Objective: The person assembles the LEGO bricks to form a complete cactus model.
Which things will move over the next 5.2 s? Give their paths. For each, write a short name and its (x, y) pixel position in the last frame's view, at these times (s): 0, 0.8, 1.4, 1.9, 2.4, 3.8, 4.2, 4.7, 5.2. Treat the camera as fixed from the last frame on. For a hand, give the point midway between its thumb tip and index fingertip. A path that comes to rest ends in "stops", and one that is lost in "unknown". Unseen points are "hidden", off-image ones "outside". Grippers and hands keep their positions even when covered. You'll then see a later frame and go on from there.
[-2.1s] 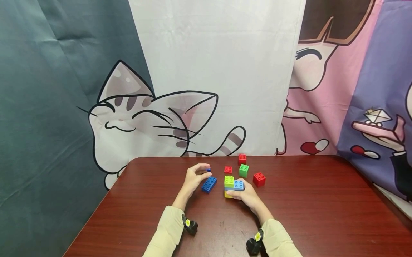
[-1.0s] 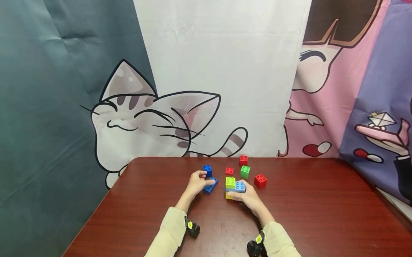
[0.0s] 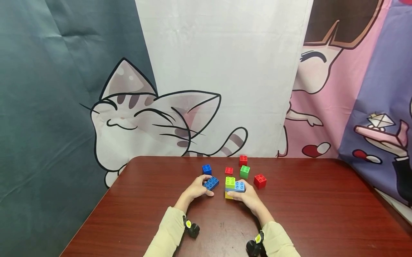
long blue 2x4 brick: (211, 183) (212, 184) (212, 182) (212, 175) (211, 172) (219, 174) (221, 175) stops
left hand: (213, 187) (213, 186) (213, 183) (213, 177) (213, 174) (221, 176) (223, 177) (225, 176) (227, 177)

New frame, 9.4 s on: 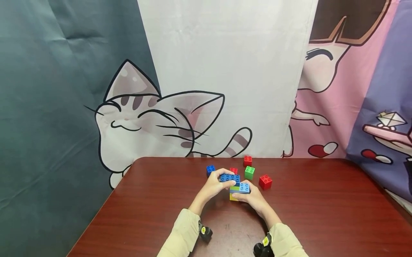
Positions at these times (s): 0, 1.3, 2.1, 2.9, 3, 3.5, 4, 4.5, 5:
left hand: (234, 180) (234, 179) (229, 177) (218, 167) (215, 165) (210, 164) (210, 165) (211, 166) (211, 170)

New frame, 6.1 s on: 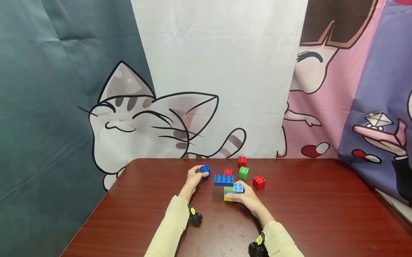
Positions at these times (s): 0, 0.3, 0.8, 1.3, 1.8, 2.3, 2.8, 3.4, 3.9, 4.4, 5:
small blue 2x2 brick: (205, 171) (204, 170) (202, 170) (208, 169) (210, 168) (211, 168) (213, 171) stops
left hand: (205, 171) (204, 170) (203, 169) (208, 168) (210, 166) (212, 167) (214, 169) (214, 170) (216, 171) stops

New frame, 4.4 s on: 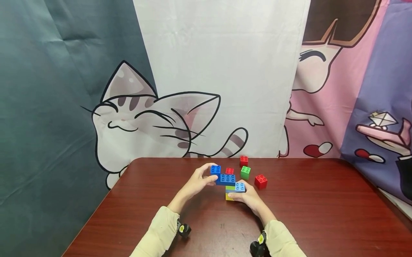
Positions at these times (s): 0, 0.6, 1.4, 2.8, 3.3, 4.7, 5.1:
right hand: (231, 191) (231, 191) (231, 191) (230, 191) (230, 190) (233, 184) (236, 179)

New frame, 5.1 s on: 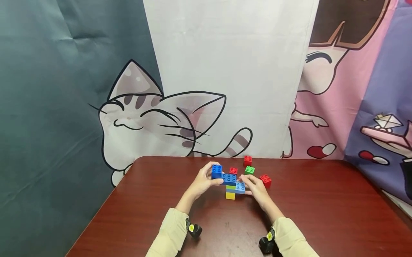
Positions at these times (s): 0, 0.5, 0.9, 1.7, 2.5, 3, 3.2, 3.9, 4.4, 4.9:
flat red 2x2 brick: (233, 171) (233, 171) (233, 171) (233, 171) (233, 172) (234, 173) (235, 172) (238, 176) (242, 176) (244, 176)
right hand: (241, 178) (240, 167) (236, 169) (232, 170) (233, 174) (233, 174) (233, 172) (236, 175) (240, 176) (244, 173)

